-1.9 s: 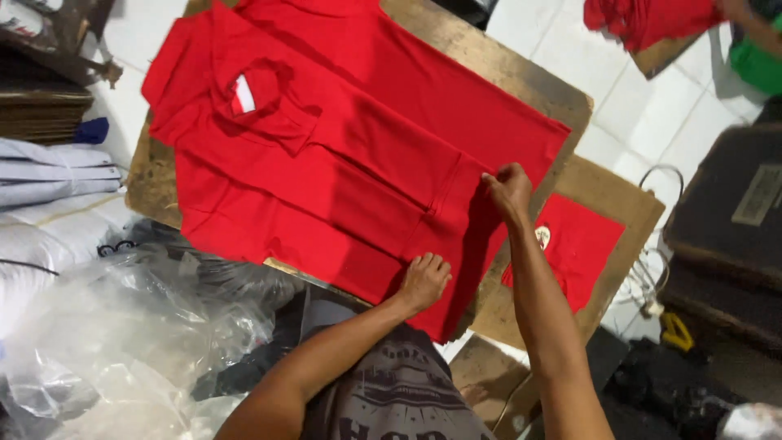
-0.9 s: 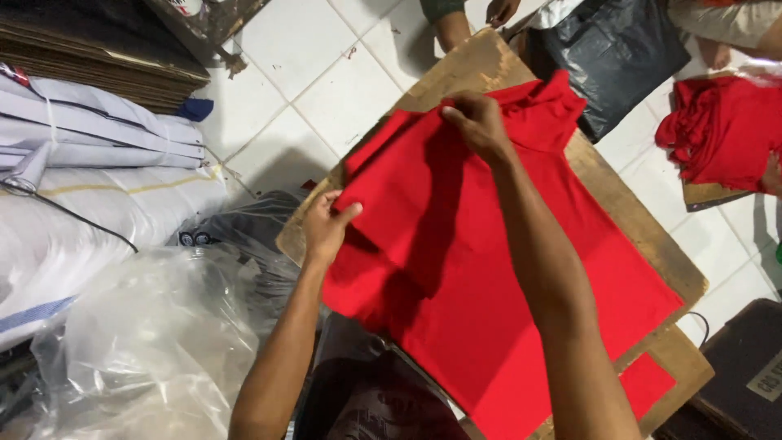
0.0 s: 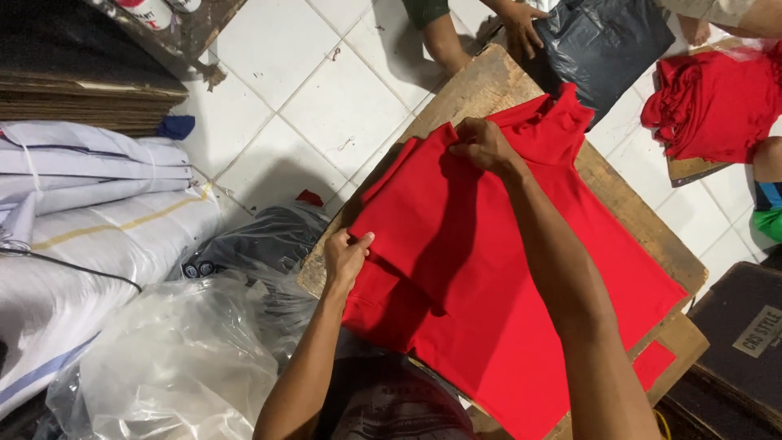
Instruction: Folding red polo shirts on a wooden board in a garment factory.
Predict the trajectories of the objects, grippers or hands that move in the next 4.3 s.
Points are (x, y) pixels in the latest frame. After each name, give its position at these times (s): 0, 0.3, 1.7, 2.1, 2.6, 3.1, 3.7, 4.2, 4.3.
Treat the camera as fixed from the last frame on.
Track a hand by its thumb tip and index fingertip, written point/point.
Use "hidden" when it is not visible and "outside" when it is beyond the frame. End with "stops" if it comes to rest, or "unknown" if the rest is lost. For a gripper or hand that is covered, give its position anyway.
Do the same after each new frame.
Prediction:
red polo shirt: (430, 214) (465, 210) (479, 261) (483, 262) (485, 262) (463, 258) (498, 288) (610, 436) (634, 428)
left hand: (371, 236)/(364, 235) (393, 251)/(390, 237) (455, 284)/(437, 270) (457, 197)/(456, 189) (497, 214)/(488, 184) (451, 298)/(432, 277) (503, 343)/(498, 315) outside outside
right hand: (450, 151)/(455, 139) (536, 169)/(544, 151) (550, 292)/(552, 292) (572, 210)/(578, 204) (537, 225)/(556, 203) (530, 295)/(551, 283) (575, 361)/(587, 323) outside outside

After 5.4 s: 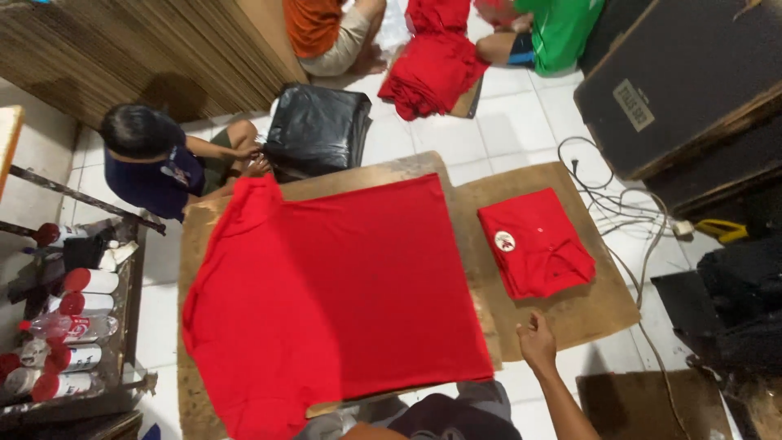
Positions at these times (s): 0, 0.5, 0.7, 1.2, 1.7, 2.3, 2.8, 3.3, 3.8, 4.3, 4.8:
red polo shirt: (332, 293) (330, 295) (333, 291) (333, 287) (258, 143) (322, 269) (326, 271) (331, 275) (332, 273) (326, 259) (324, 265)
right hand: (518, 324)/(529, 310) (468, 340)/(488, 327) (469, 342)/(480, 346) (493, 313)/(500, 296) (551, 87)/(561, 66) (486, 317)/(487, 303) (491, 332)/(492, 322) (486, 266)/(492, 261) (448, 169)/(464, 168) (434, 177)/(446, 164) (482, 340)/(496, 339)

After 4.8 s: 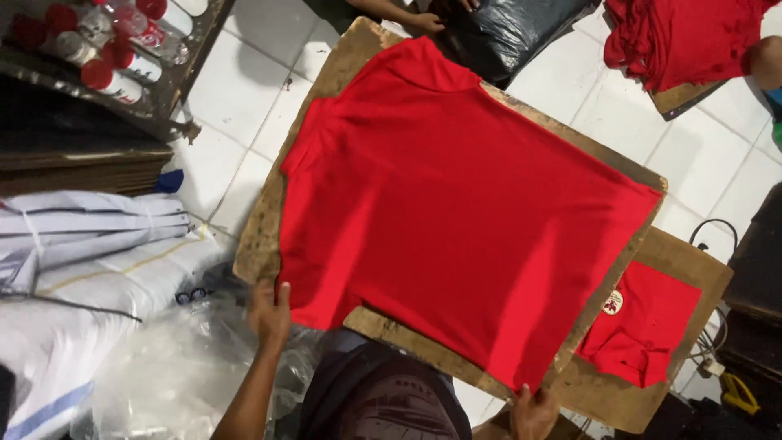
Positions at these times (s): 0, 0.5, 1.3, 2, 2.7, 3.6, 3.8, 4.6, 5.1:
red polo shirt: (455, 214) (449, 210) (444, 249) (455, 215) (453, 220) (440, 205) (442, 205) (459, 221) (463, 218)
left hand: (284, 281)/(270, 284) (294, 311)/(293, 308) (266, 327)/(258, 289) (288, 227)/(281, 220) (286, 232)/(282, 220) (257, 228)/(249, 225) (285, 233)/(277, 231) (401, 89)/(384, 58) (409, 86)/(417, 46)
right hand: (528, 379)/(537, 384) (527, 388)/(540, 395) (563, 412)/(566, 406) (552, 361)/(563, 347) (418, 212)/(429, 191) (410, 196)/(410, 177) (344, 285)/(340, 254) (596, 214)/(603, 203) (636, 243)/(634, 237)

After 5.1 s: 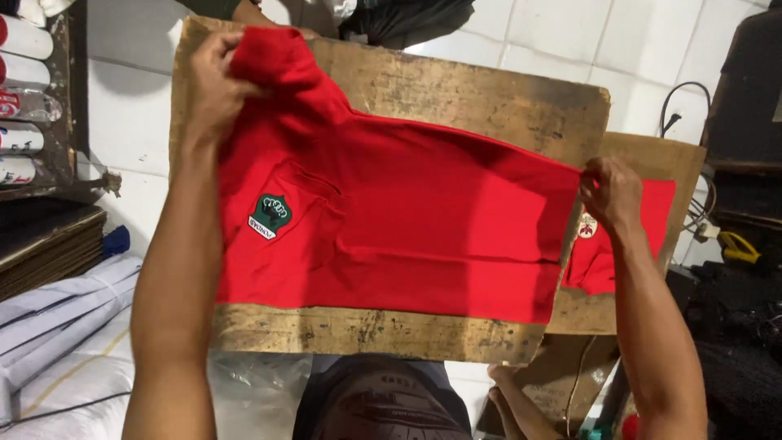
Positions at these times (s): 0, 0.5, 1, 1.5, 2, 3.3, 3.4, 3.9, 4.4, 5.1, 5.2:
red polo shirt: (397, 214) (380, 252) (391, 244) (382, 238) (383, 238) (380, 240) (381, 243) (381, 245) (378, 238) stops
left hand: (268, 99)/(254, 47) (251, 272)/(266, 255) (221, 220)/(210, 201) (219, 165)/(209, 157) (173, 208)/(128, 192) (263, 253)/(267, 245) (264, 245)/(266, 241) (258, 233)/(251, 222) (335, 254)/(323, 229) (402, 212)/(392, 201) (400, 200)/(390, 195)
right hand: (592, 177)/(588, 171) (547, 265)/(546, 260) (537, 266)/(540, 243) (431, 243)/(438, 212) (430, 242)/(438, 210) (330, 226)/(332, 215) (320, 236)/(314, 213) (306, 231)/(301, 214) (429, 251)/(435, 228) (525, 287)/(543, 271) (520, 291)/(539, 276)

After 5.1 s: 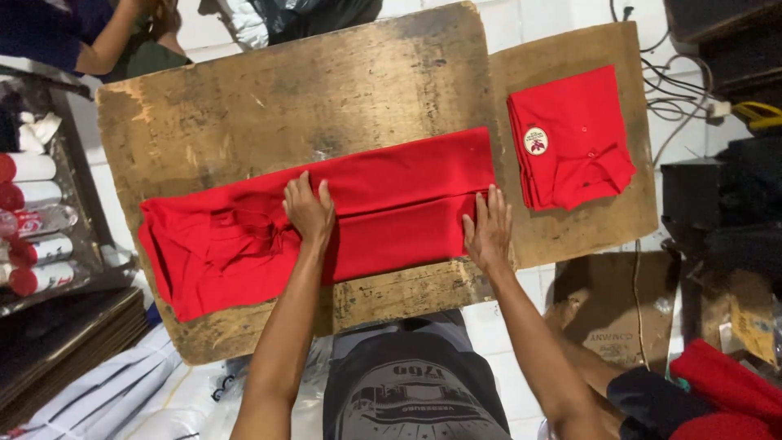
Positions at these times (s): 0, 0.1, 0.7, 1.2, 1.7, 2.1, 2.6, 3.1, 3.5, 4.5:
red polo shirt: (324, 220) (324, 220) (324, 220) (318, 220) (296, 226) (290, 232) (291, 234) (288, 232) (287, 232) (309, 212)
left hand: (323, 185)/(310, 178) (321, 176)/(311, 174) (282, 45)/(290, 63) (496, 136)/(480, 139) (421, 158)/(422, 137) (420, 152)/(444, 145) (415, 158)/(440, 148) (418, 153)/(435, 146) (452, 168)/(435, 132) (455, 237)/(446, 227)
right hand: (465, 215)/(478, 194) (465, 221)/(478, 201) (481, 229)/(495, 213) (481, 235)/(497, 231) (431, 255)/(428, 238) (421, 256)/(419, 237) (412, 260)/(411, 236) (404, 259)/(405, 236) (398, 263)/(405, 236) (436, 136)/(431, 135)

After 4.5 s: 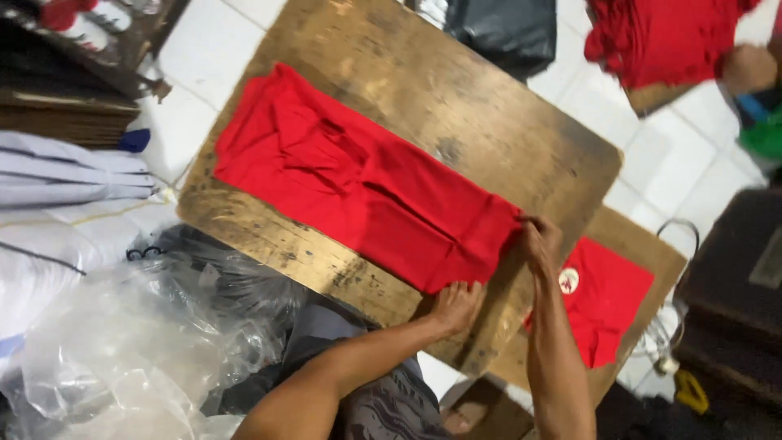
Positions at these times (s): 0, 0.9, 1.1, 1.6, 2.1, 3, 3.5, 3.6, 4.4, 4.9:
red polo shirt: (367, 186) (275, 140) (261, 132) (252, 123) (232, 95) (329, 140) (331, 139) (331, 141) (334, 122) (341, 139)
left hand: (471, 302)/(472, 290) (224, 166)/(220, 165) (222, 171)/(221, 170) (214, 169)/(210, 172) (185, 140)/(189, 140) (287, 194)/(284, 196) (288, 183)/(277, 172) (279, 177)/(271, 166) (275, 63)/(271, 58) (293, 192)/(282, 178)
right hand: (522, 221)/(520, 216) (264, 57)/(268, 49) (257, 52)/(260, 45) (249, 52)/(251, 44) (275, 39)/(273, 26) (399, 180)/(406, 189) (401, 171)/(407, 169) (400, 173)/(406, 170) (400, 49)/(406, 42) (408, 175)/(413, 173)

